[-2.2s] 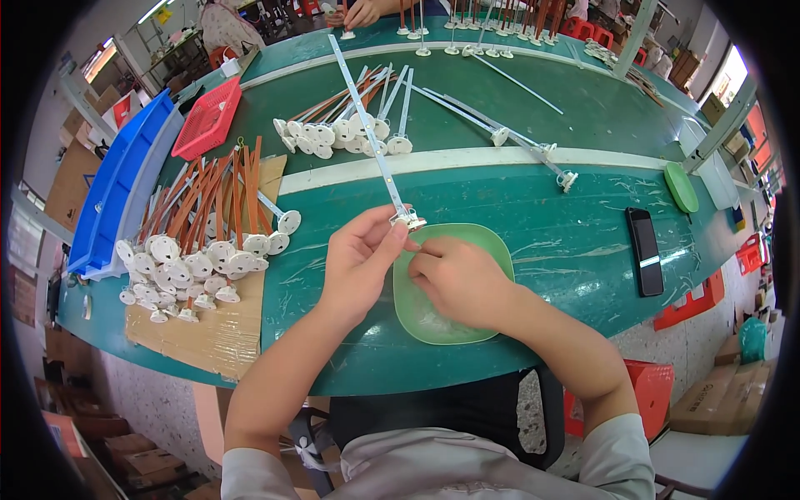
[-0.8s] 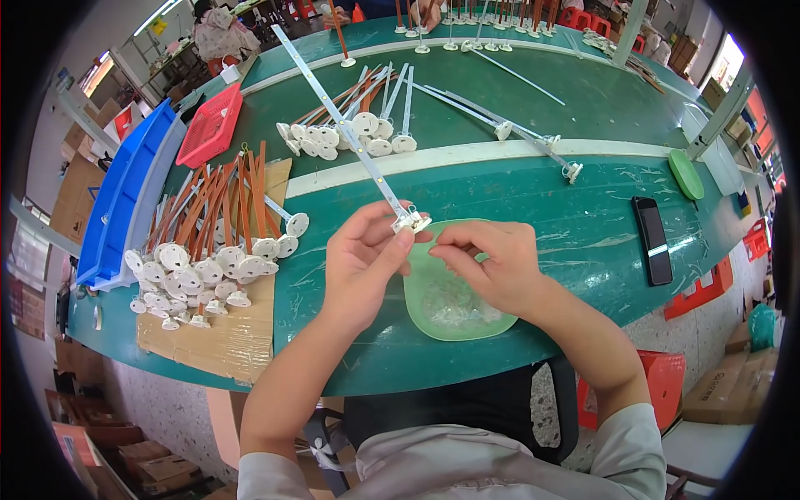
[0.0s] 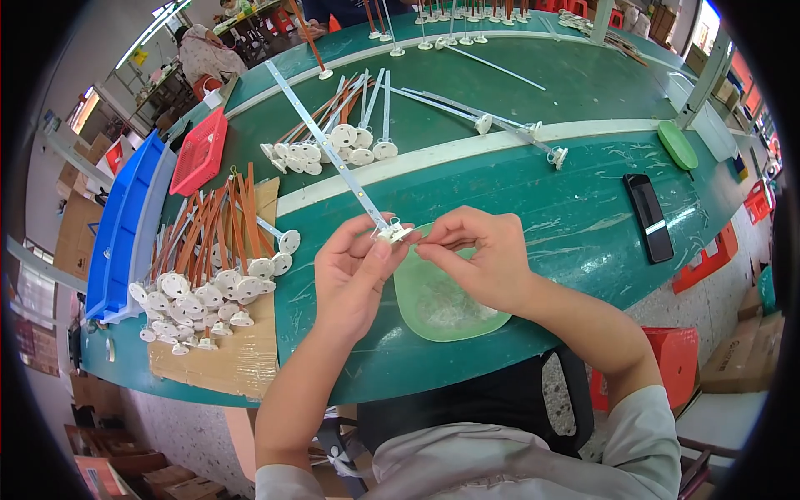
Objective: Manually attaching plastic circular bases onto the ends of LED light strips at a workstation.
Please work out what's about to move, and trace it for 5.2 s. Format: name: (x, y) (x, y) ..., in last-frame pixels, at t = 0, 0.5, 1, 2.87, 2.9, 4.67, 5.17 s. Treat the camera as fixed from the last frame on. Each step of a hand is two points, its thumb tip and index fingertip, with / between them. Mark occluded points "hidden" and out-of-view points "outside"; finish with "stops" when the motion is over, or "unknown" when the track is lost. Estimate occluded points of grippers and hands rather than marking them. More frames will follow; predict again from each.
white LED strip with round plastic base: (331, 154) (328, 155) (328, 154) (135, 126) (108, 143) hidden hidden
left hand: (383, 241)/(388, 212) (378, 240)/(384, 213) (379, 244)/(385, 215) (234, 212)/(225, 179) (195, 208)/(187, 182) (364, 231)/(356, 241) (375, 237)/(367, 247)
right hand: (426, 247)/(430, 235) (424, 250)/(423, 242) (428, 249)/(425, 245) (444, 240)/(444, 231) (451, 233)/(452, 226) unknown

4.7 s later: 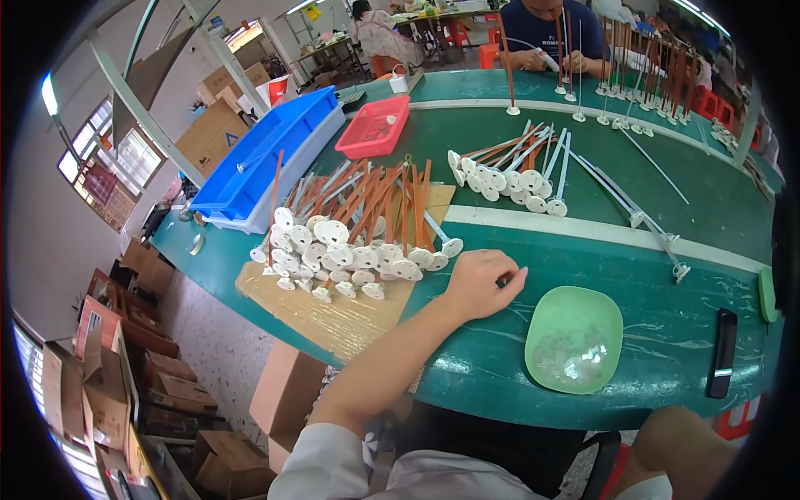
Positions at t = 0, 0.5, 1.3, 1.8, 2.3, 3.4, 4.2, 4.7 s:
white LED strip with round plastic base: (562, 172) (562, 172) (562, 172) (565, 172) (539, 245) (503, 208) (469, 173) (550, 194)
left hand: (520, 269)/(510, 274) (528, 279)/(517, 283) (529, 278)/(519, 282) (540, 276)/(532, 282) (534, 286)/(556, 282) (523, 311)/(538, 285) (521, 321)/(545, 296) (520, 329)/(542, 295)

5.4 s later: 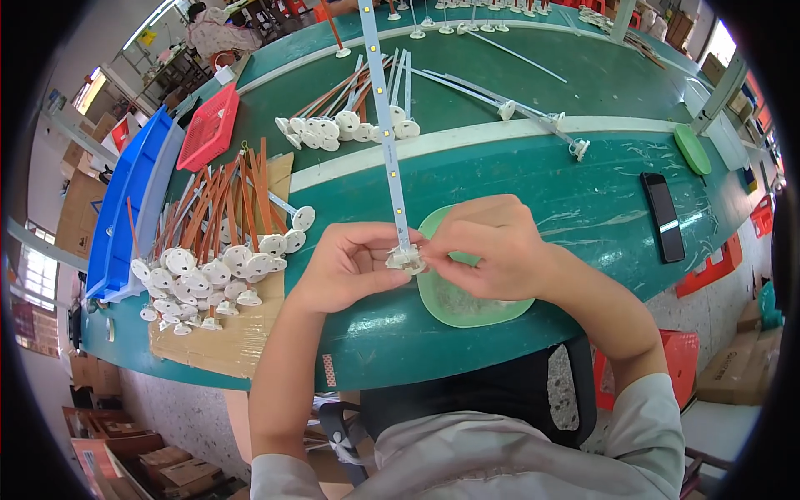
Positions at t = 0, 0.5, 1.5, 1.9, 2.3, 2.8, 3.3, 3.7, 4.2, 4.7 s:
white LED strip with round plastic base: (386, 131) (395, 136) (395, 131) (397, 128) (396, 127) (397, 127) (398, 125) stops

